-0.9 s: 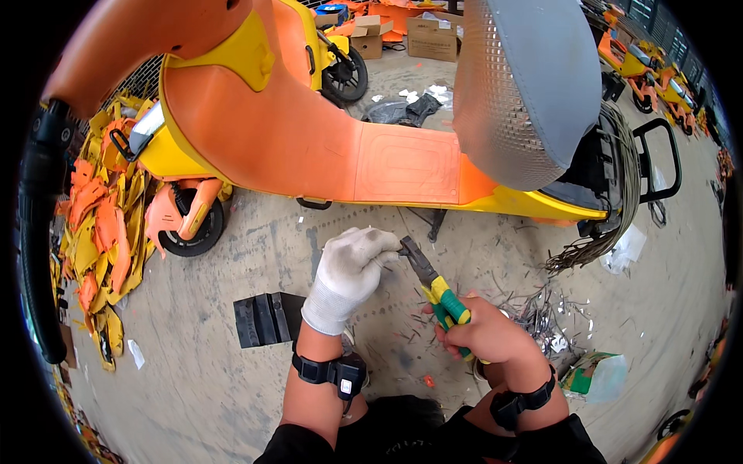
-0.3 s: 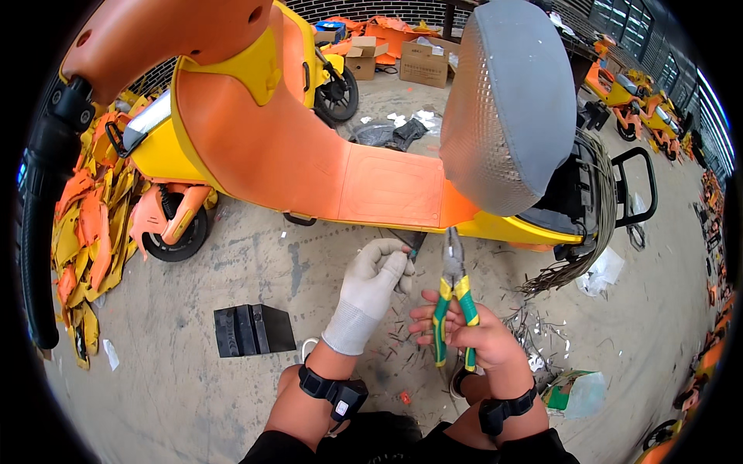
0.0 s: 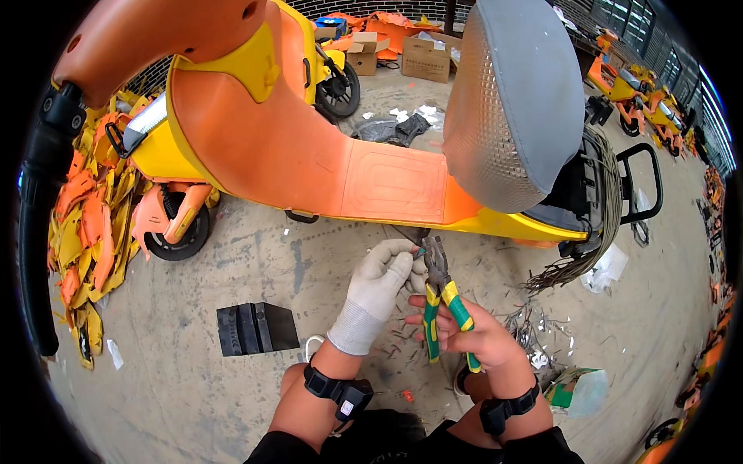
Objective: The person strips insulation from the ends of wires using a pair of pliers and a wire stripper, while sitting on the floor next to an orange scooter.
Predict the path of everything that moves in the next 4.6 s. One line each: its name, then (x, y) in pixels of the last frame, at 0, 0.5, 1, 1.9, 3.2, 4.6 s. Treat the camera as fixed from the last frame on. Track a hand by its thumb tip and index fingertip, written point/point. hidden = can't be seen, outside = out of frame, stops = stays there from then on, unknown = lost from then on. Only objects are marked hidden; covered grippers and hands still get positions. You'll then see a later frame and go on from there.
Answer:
pliers with green and yellow handles: (442, 292) (472, 293) (469, 297) (462, 309) (449, 321) (464, 301)
short wire piece with teal connector: (418, 251) (433, 262) (438, 283) (437, 296) (435, 303) hidden
left hand: (406, 254)/(415, 249) (423, 269)/(425, 258) (427, 282)/(429, 275) (422, 296)/(438, 286) (429, 285)/(427, 290) (434, 288)/(440, 277)
right hand: (449, 346)/(423, 292) (457, 287)/(452, 280) (439, 295)/(441, 279) (439, 310)/(450, 296) (442, 321)/(443, 303) (444, 289)/(440, 290)

